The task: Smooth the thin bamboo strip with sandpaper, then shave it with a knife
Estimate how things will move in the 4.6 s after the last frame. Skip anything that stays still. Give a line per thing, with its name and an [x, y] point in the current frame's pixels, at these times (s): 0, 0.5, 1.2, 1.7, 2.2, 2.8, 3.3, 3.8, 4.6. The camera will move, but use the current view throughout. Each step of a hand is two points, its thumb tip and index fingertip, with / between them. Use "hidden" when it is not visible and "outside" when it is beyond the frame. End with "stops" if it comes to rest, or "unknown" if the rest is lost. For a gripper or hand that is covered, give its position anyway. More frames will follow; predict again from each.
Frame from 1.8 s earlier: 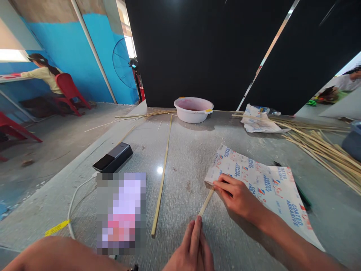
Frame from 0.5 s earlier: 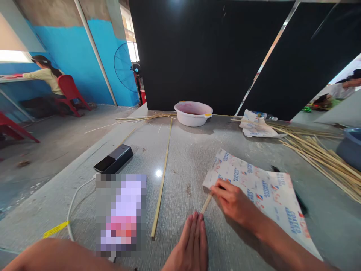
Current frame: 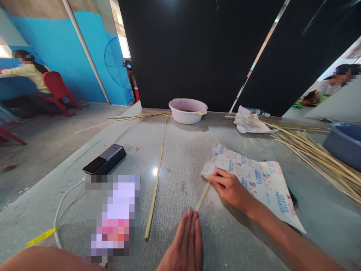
printed sandpaper sheet: [250, 179] [250, 187] [251, 181] [250, 179] [249, 176] [248, 184] [251, 177] [242, 180] [250, 178]

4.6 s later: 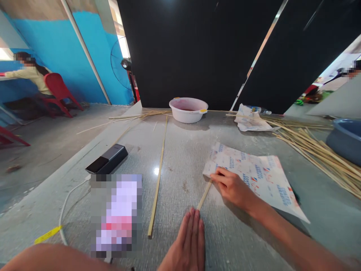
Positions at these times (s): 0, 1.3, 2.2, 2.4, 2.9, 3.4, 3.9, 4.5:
printed sandpaper sheet: [253, 175] [246, 173] [237, 174] [242, 179] [237, 175] [251, 177] [240, 181] [248, 185]
left hand: [202, 248]/[202, 225] [201, 249]/[203, 224] [204, 249]/[203, 224] [204, 249]/[203, 225] [204, 250]/[203, 225] [203, 250]/[203, 226] [203, 249]/[203, 225] [207, 248]/[216, 231]

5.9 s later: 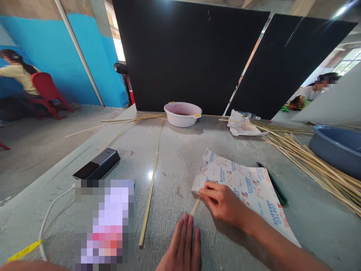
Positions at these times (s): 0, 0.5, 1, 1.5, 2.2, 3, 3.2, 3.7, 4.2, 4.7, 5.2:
printed sandpaper sheet: [244, 190] [246, 184] [238, 187] [247, 181] [235, 191] [243, 186] [234, 193] [232, 185] [230, 178] [230, 184] [238, 187]
right hand: [205, 191]/[203, 199] [205, 187]/[207, 194] [203, 188]/[205, 194] [209, 176]/[210, 181] [200, 195]/[204, 201] [200, 195]/[202, 203] [197, 201]/[200, 209] [204, 184]/[208, 193] [204, 197]/[200, 206] [205, 199]/[200, 209] [207, 198]/[201, 208]

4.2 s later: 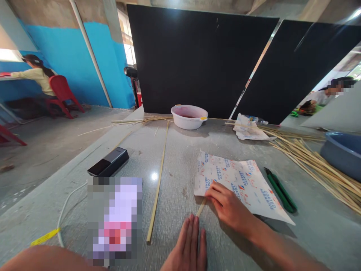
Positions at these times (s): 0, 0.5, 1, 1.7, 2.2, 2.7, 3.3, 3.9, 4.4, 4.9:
printed sandpaper sheet: [238, 182] [238, 188] [246, 191] [244, 193] [241, 188] [244, 177] [248, 191] [237, 191] [252, 182] [244, 190]
right hand: [210, 199]/[206, 208] [212, 201]/[207, 211] [214, 201]/[207, 210] [212, 203]/[206, 213] [213, 194]/[207, 203] [215, 186]/[210, 191] [213, 194]/[208, 202] [209, 205]/[205, 215] [218, 186]/[214, 192] [213, 198]/[208, 208]

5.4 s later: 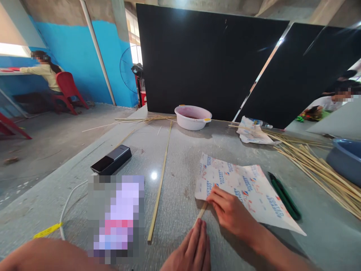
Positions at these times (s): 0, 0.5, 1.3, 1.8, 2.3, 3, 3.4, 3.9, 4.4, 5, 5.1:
printed sandpaper sheet: [241, 189] [242, 201] [238, 189] [244, 202] [249, 198] [243, 200] [241, 197] [244, 200] [250, 194] stops
left hand: [204, 255]/[206, 235] [213, 260]/[210, 235] [213, 262]/[235, 255] [211, 262]/[234, 256] [211, 263]/[233, 257] [213, 262]/[235, 255] [215, 263]/[234, 253] [209, 262]/[230, 254] [212, 262]/[235, 256] [208, 262]/[233, 258] [207, 261]/[231, 257]

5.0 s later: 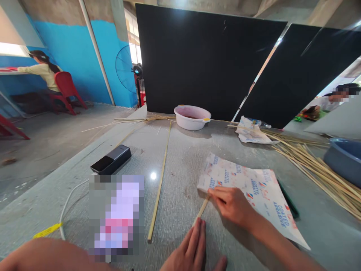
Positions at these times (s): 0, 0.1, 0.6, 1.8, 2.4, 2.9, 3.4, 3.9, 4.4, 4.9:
printed sandpaper sheet: [250, 191] [250, 192] [238, 196] [251, 193] [241, 196] [243, 190] [252, 187] [252, 187] [237, 198] [259, 189]
left hand: [208, 259]/[232, 256] [207, 259]/[230, 254] [211, 259]/[228, 249] [208, 257]/[210, 232] [207, 257]/[217, 241] [206, 260]/[213, 238] [211, 259]/[235, 255] [210, 261]/[233, 256] [208, 258]/[232, 253] [212, 260]/[237, 257]
right hand: [212, 199]/[206, 205] [212, 199]/[206, 205] [209, 203]/[205, 212] [211, 199]/[210, 209] [211, 201]/[209, 212] [212, 197]/[207, 204] [214, 189]/[208, 193] [214, 189]/[208, 192] [209, 213]/[204, 221] [220, 179]/[215, 182]

